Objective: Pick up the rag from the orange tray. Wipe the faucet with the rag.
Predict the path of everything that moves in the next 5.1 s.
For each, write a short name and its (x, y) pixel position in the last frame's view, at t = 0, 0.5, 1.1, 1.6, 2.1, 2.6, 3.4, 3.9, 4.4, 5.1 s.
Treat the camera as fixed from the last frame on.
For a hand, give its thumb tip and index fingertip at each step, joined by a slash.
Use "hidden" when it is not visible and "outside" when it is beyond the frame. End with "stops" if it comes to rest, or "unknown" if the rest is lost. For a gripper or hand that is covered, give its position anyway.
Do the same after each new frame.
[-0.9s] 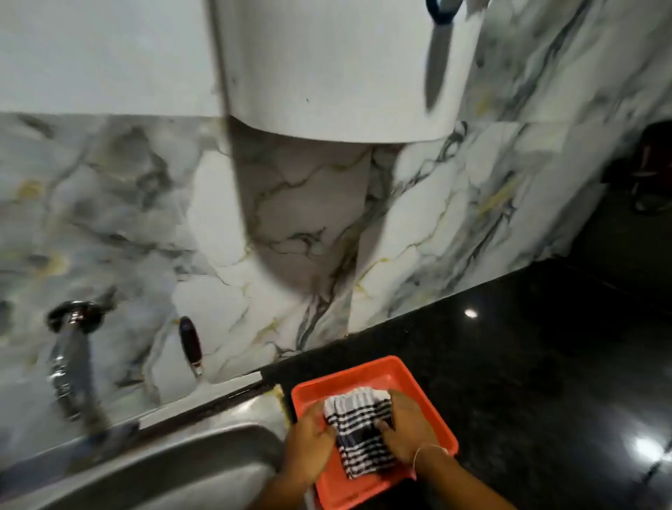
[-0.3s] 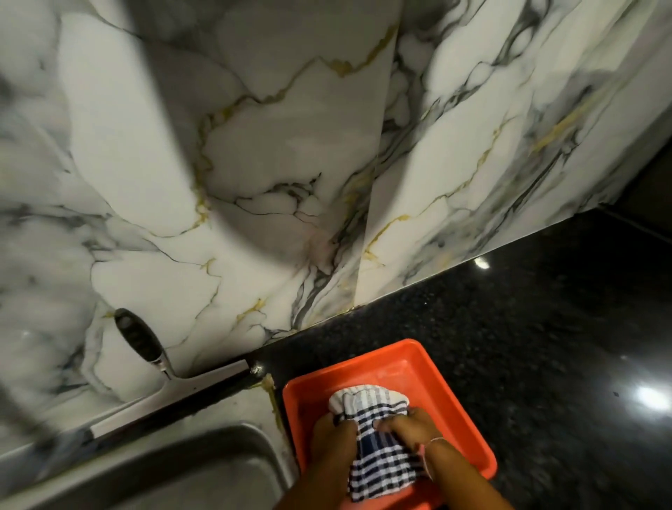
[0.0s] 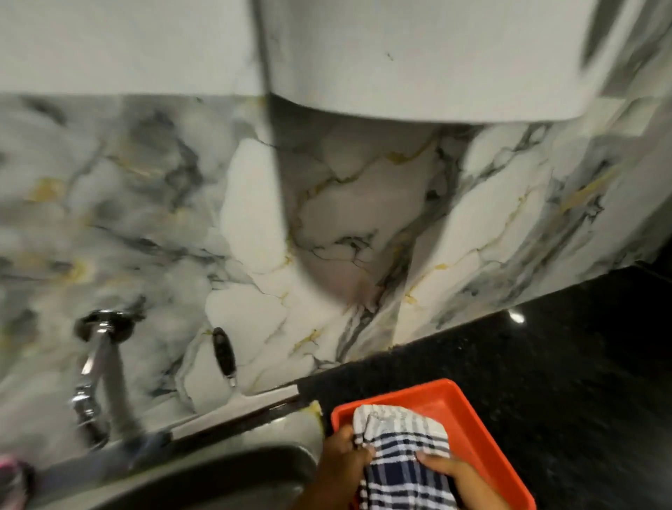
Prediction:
navy and white checked rag: (401, 458) (89, 310) (69, 371) (68, 347) (76, 347) (80, 358) (35, 387) (69, 376) (104, 409) (24, 365)
left hand: (371, 453)/(372, 429) outside outside outside outside outside outside outside outside outside
right hand: (408, 478)/(402, 470) (91, 354)/(93, 314) (81, 346)/(39, 361) (45, 381)/(72, 363) (84, 334)/(48, 340) (77, 367)/(69, 357) (59, 403)/(25, 359) (86, 352)/(58, 373) (105, 390)/(100, 399) (6, 402)/(46, 332)

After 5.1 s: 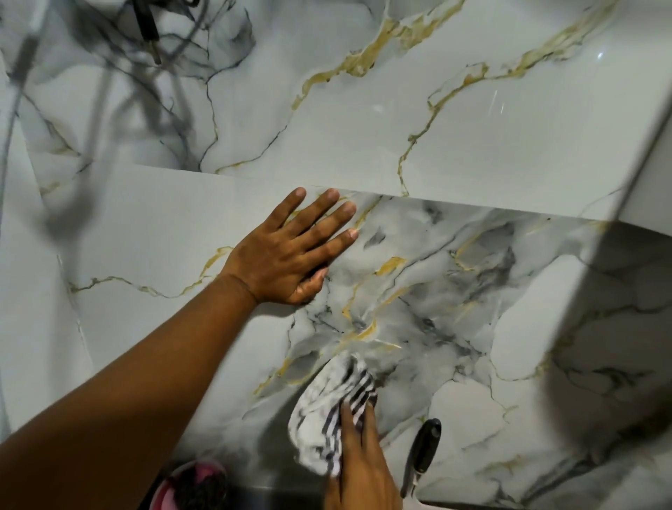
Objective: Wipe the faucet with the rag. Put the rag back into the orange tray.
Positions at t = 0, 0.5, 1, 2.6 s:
navy and white checked rag: (332, 410) (346, 415) (340, 429) outside
left hand: (326, 256)/(354, 215) (325, 255)/(353, 213) (327, 257)/(354, 214) outside
right hand: (316, 441)/(349, 385) (314, 463)/(324, 430) (356, 400)/(324, 412) outside

